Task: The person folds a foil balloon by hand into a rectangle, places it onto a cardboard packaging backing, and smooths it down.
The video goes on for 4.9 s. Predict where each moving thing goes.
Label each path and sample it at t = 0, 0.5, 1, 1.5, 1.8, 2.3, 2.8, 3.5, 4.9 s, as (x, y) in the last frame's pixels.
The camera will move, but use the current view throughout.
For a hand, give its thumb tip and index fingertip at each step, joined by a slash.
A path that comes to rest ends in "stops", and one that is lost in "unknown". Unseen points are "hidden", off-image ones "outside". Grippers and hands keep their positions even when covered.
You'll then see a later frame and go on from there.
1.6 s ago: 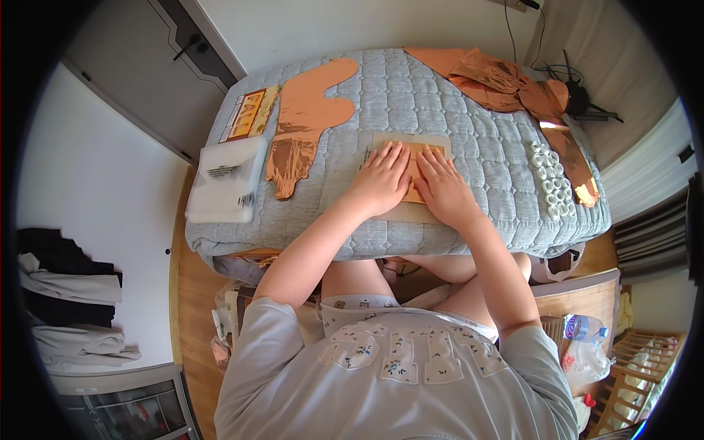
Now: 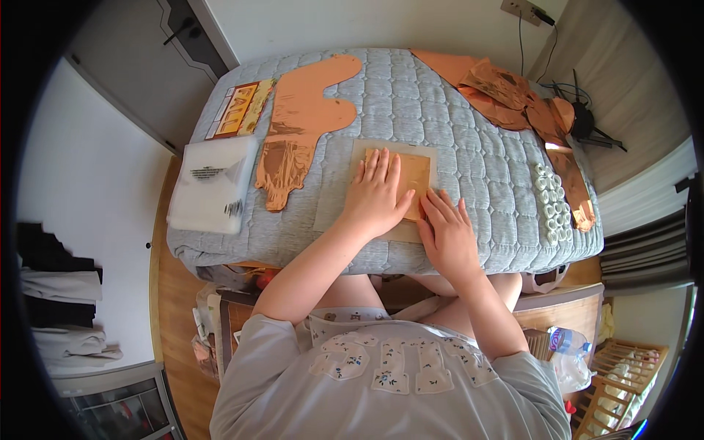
bagged cardboard backing with folded copper foil balloon: (393, 189) (373, 184) (379, 188) (394, 197) (392, 197) (404, 194) (408, 195) stops
thin clear adhesive liner strip: hidden hidden hidden (585, 165) (581, 160) (552, 183) (482, 230) (466, 224) hidden
left hand: (407, 191)/(392, 155) (406, 187)/(393, 153) (419, 201)/(416, 165) (405, 209)/(405, 171) (401, 212)/(394, 169) (414, 207)/(406, 167) (417, 208)/(411, 167) (419, 210)/(409, 168) (383, 154)/(389, 139)
right hand: (423, 220)/(425, 195) (408, 220)/(409, 198) (441, 225)/(438, 212) (589, 184)/(588, 185) (587, 177)/(588, 183) (514, 230)/(515, 226) (496, 237)/(500, 236) (459, 233)/(464, 226) (399, 262)/(412, 226)

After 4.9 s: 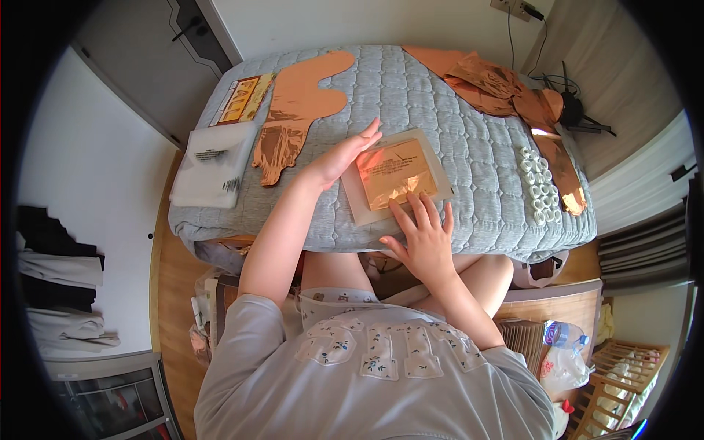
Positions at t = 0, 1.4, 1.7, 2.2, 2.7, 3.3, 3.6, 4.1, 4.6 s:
bagged cardboard backing with folded copper foil balloon: (394, 176) (395, 177) (396, 178) (397, 208) (398, 208) (392, 225) (397, 219) (389, 215) (386, 215)
thin clear adhesive liner strip: hidden (410, 215) (430, 228) (433, 270) stops
left hand: (369, 135)/(377, 124) (410, 199)/(417, 159) (408, 201)/(416, 161) (407, 239)/(423, 195) (405, 241)/(412, 170) (363, 283)/(364, 260) (352, 263)/(355, 254) (339, 257)/(346, 252) (338, 255)/(339, 239)
right hand: (384, 238)/(397, 203) (414, 233)/(414, 227) (466, 245)/(464, 248) (444, 260)/(451, 239) (442, 254)/(444, 247) (446, 264)/(445, 265) (443, 270)/(445, 263) (438, 265)/(439, 254) (436, 257)/(438, 257)

